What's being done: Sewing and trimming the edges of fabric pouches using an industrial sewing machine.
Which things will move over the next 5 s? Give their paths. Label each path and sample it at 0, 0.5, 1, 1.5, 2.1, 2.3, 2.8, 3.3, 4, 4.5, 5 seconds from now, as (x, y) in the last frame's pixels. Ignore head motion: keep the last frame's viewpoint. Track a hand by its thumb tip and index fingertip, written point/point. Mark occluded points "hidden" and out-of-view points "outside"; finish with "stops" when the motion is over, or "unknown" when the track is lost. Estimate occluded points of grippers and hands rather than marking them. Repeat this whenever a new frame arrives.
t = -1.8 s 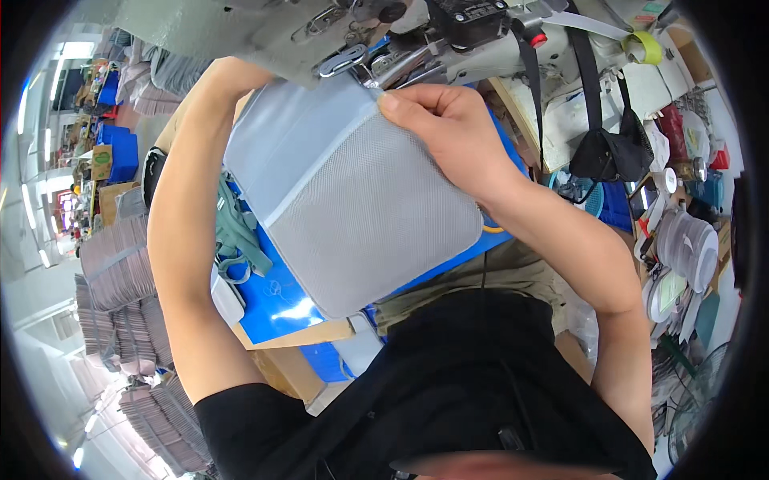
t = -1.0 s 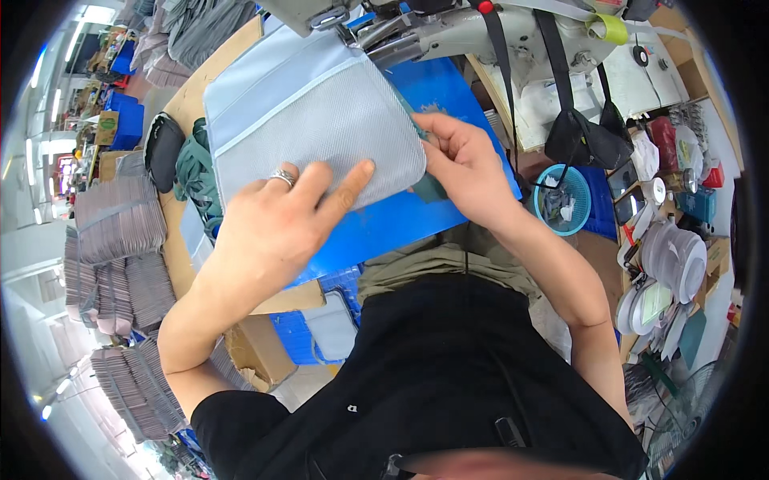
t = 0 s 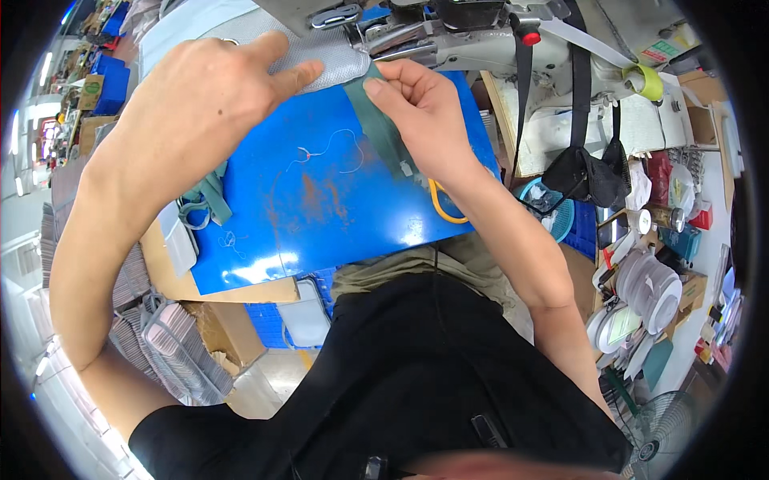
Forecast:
grey mesh and green fabric pouch: (258, 34) (246, 87) (336, 119) (267, 79) (250, 34) (233, 98) (374, 157) (319, 130) (296, 48) (245, 66) (372, 206)
left hand: (243, 94)/(314, 59) (328, 126)/(354, 78) (348, 198)/(364, 139) (271, 154)/(343, 110) (272, 97)/(330, 59) (332, 116)/(361, 70) (389, 225)/(388, 175) (308, 223)/(377, 181) (268, 85)/(332, 52) (314, 111)/(330, 64) (378, 98)/(360, 65)
right hand: (367, 85)/(358, 75) (366, 86)/(358, 74) (379, 108)/(368, 85) (383, 117)/(372, 88) (366, 82)/(359, 72) (367, 82)/(360, 72) (374, 97)/(365, 72) (396, 142)/(384, 109) (371, 80)/(362, 66) (370, 85)/(362, 73) (377, 101)/(370, 81)

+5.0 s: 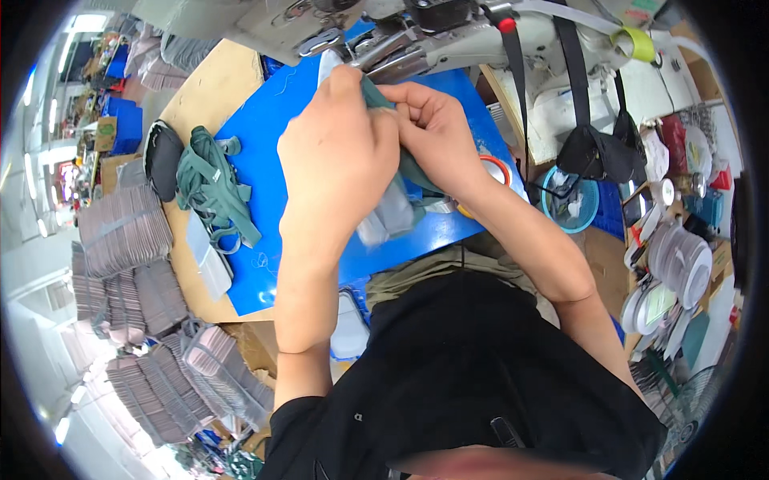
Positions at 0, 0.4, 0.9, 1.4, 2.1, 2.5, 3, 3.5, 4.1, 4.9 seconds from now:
grey mesh and green fabric pouch: (387, 214) (354, 135) (347, 136) (313, 118) (328, 97) (312, 83) (308, 208) (335, 207) (400, 182) (404, 192)
left hand: (376, 111)/(355, 82) (371, 210)/(365, 158) (368, 196)/(376, 163) (371, 172)/(397, 140) (318, 122)/(327, 71) (303, 127)/(343, 93) (315, 118)/(340, 78) (329, 113)/(335, 78) (368, 105)/(354, 85) (379, 95)/(360, 81)
right hand: (378, 113)/(369, 95) (422, 202)/(408, 177) (421, 145)/(409, 107) (400, 154)/(390, 143) (351, 88)/(350, 78) (357, 99)/(361, 88) (360, 92)/(361, 88) (361, 93)/(360, 90) (376, 102)/(369, 97) (379, 105)/(364, 95)

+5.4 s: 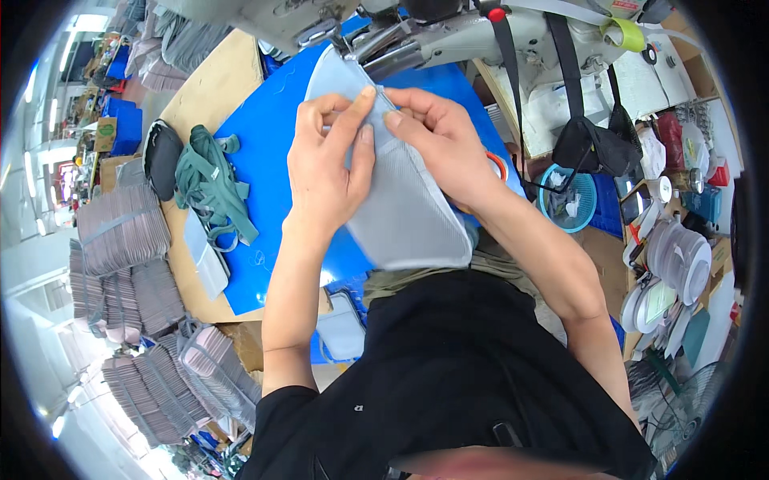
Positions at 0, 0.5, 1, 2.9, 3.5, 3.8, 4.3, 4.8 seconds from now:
grey mesh and green fabric pouch: (394, 180) (375, 161) (342, 159) (303, 113) (294, 158) (295, 160) (364, 238) (381, 234)
red and yellow handled scissors: (495, 166) (495, 166) (495, 166) (495, 166) (455, 181) (388, 172) (470, 166) (454, 160)
left hand: (365, 130)/(369, 93) (323, 109)/(309, 73) (271, 165)/(258, 140) (246, 147)/(236, 132) (258, 199)/(241, 185) (254, 196)/(240, 182) (383, 294)/(374, 249) (385, 228)/(370, 219)
right hand: (384, 119)/(376, 98) (372, 84)/(355, 82) (495, 14)/(466, 28) unknown

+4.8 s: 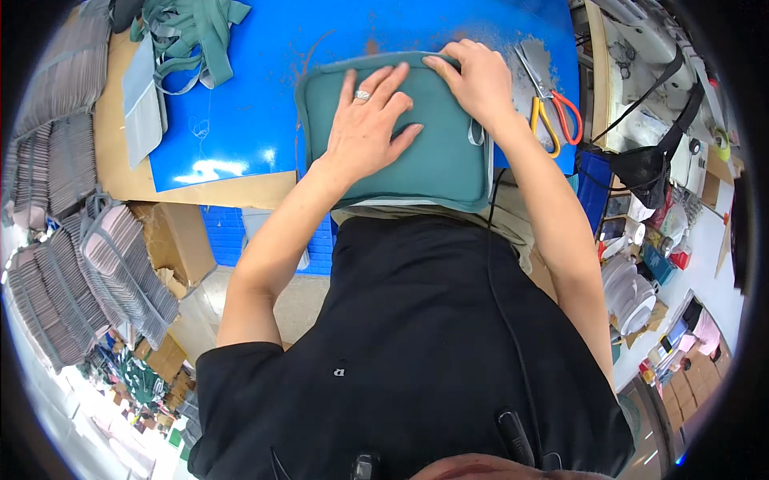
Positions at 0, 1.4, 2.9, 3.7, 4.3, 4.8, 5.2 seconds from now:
grey mesh and green fabric pouch: (399, 132) (388, 129) (403, 128) (392, 93) (392, 93) (382, 80) (419, 118)
plain grey panel with green back: hidden hidden (243, 244) (423, 220) (415, 201) (398, 156) (422, 189)
left hand: (413, 126)/(401, 108) (155, 143)/(145, 129) (245, 251)/(238, 246) (344, 137)/(339, 123) (335, 118)/(333, 123) (328, 88)/(323, 88) (347, 132)/(336, 127)
right hand: (432, 67)/(441, 61) (432, 62)/(447, 61) (449, 57)/(457, 45) (499, 167)/(467, 132) (431, 137)/(455, 139) (431, 102)/(436, 99) (478, 143)/(495, 136)

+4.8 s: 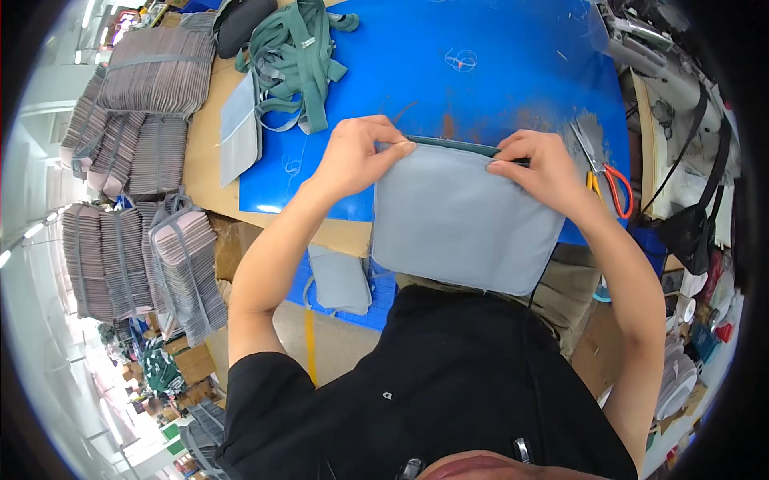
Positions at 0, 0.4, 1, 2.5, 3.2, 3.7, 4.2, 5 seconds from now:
grey mesh and green fabric pouch: (454, 145) (479, 179) (494, 206) hidden hidden (563, 123) (592, 107) (550, 53)
plain grey panel with green back: (463, 216) (477, 242) (484, 253) (527, 89) (520, 73) (552, 21) (568, 8) outside
left hand: (408, 148)/(404, 148) (418, 184)/(409, 178) (428, 216)/(413, 214) outside outside (591, 106)/(608, 59) (599, 79)/(613, 77) (560, 78)/(549, 29)
right hand: (494, 168)/(499, 166) (530, 206)/(546, 199) (542, 228)/(568, 222) (608, 68)/(588, 81) (622, 59)/(594, 60) (599, 27)/(578, 28) (597, 78)/(590, 77) (581, 27)/(573, 27)

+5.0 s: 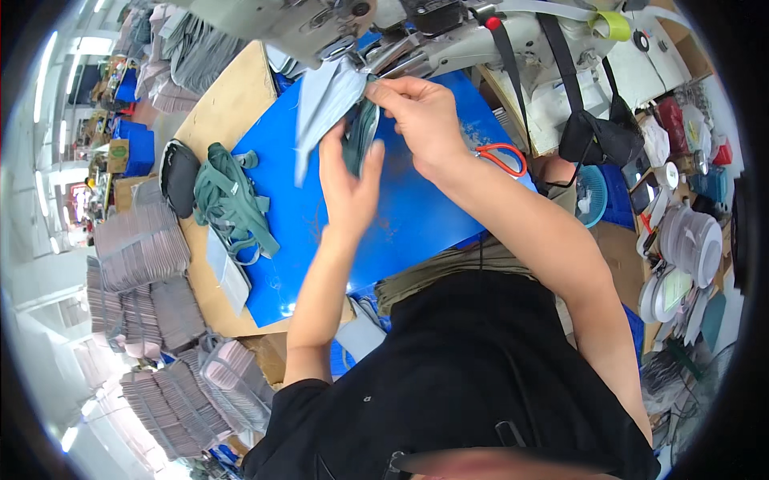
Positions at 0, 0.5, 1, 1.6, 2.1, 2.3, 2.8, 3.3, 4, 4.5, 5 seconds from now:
grey mesh and green fabric pouch: (361, 134) (372, 140) (379, 127) (365, 121) (370, 165) (369, 161) (413, 178) (418, 176) (408, 156) (374, 126) (353, 117)
plain grey panel with green back: (327, 102) (309, 89) (323, 105) (306, 100) (329, 86) (325, 86) (309, 105) (317, 121) (332, 111) (337, 111) (293, 158)
left hand: (379, 144)/(350, 117) (336, 94)/(355, 95) (368, 172)/(361, 167) (409, 182)/(405, 168) (277, 122)/(346, 87) (281, 122)/(349, 90) (360, 144)/(359, 123) (388, 138)/(377, 113) (386, 144)/(399, 113) (401, 158)/(378, 126) (378, 179)/(398, 149)
right hand: (370, 90)/(368, 91) (401, 84)/(403, 84) (395, 84)/(398, 87) (381, 106)/(382, 99) (386, 118)/(376, 103) (383, 109)/(374, 97) (390, 118)/(383, 100) (408, 140)/(397, 120) (401, 134)/(392, 122) (368, 89)/(370, 88) (378, 112)/(377, 95)

